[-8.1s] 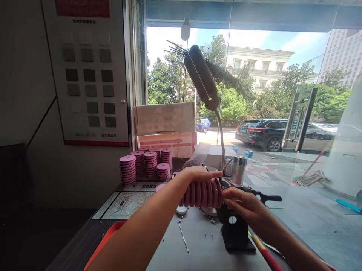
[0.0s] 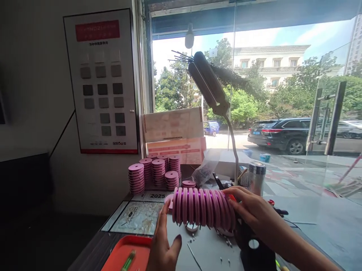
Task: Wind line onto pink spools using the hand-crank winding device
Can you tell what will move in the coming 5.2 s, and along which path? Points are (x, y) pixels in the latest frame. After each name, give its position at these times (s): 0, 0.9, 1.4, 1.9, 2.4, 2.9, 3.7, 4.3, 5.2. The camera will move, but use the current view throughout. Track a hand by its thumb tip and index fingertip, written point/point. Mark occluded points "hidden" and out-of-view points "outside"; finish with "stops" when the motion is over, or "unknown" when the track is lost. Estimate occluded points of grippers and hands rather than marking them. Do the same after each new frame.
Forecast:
stack of pink spools: (203, 209) (199, 206) (195, 205) (194, 204) (202, 207) (205, 209) stops
left hand: (173, 231)/(167, 202) (228, 202)/(231, 198) (233, 199)/(233, 202) (228, 200)/(229, 199) (183, 176)/(182, 169) unknown
right hand: (229, 198)/(219, 193) (227, 191)/(225, 196) (229, 190)/(227, 196) (227, 191)/(225, 197) (227, 198)/(222, 196) (232, 201)/(222, 195) (248, 217)/(232, 195) (249, 229)/(234, 197) (236, 217)/(229, 201)

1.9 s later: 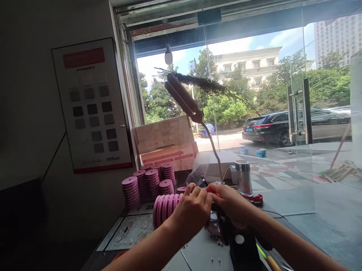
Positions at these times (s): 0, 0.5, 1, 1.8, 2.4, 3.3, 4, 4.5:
stack of pink spools: (178, 211) (184, 212) (189, 213) (190, 214) (190, 215) (188, 214) (188, 208) (192, 218)
left hand: (207, 202)/(209, 201) (165, 185)/(165, 179) unknown
right hand: (208, 194)/(207, 199) (206, 201)/(203, 199) (210, 203)/(203, 198) (223, 215)/(212, 197) (227, 227)/(214, 198) (214, 217)/(209, 203) (209, 191)/(212, 201) (219, 208)/(214, 201)

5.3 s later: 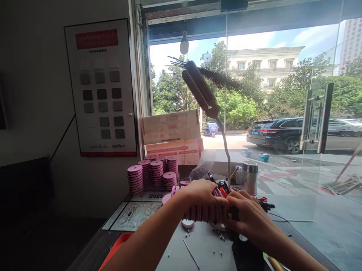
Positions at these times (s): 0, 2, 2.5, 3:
stack of pink spools: (200, 209) (145, 189) (147, 183) (146, 182)
left hand: (232, 205)/(218, 197) (137, 189)/(145, 175) (149, 179)/(153, 173) (139, 193)/(142, 184)
right hand: (224, 216)/(225, 214) (155, 190)/(152, 194) unknown

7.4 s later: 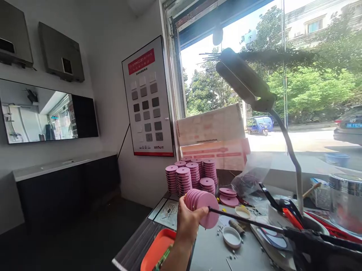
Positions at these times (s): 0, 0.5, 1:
stack of pink spools: (202, 207) (209, 205) (221, 215)
left hand: (207, 208)/(191, 195) (218, 213)/(196, 193) unknown

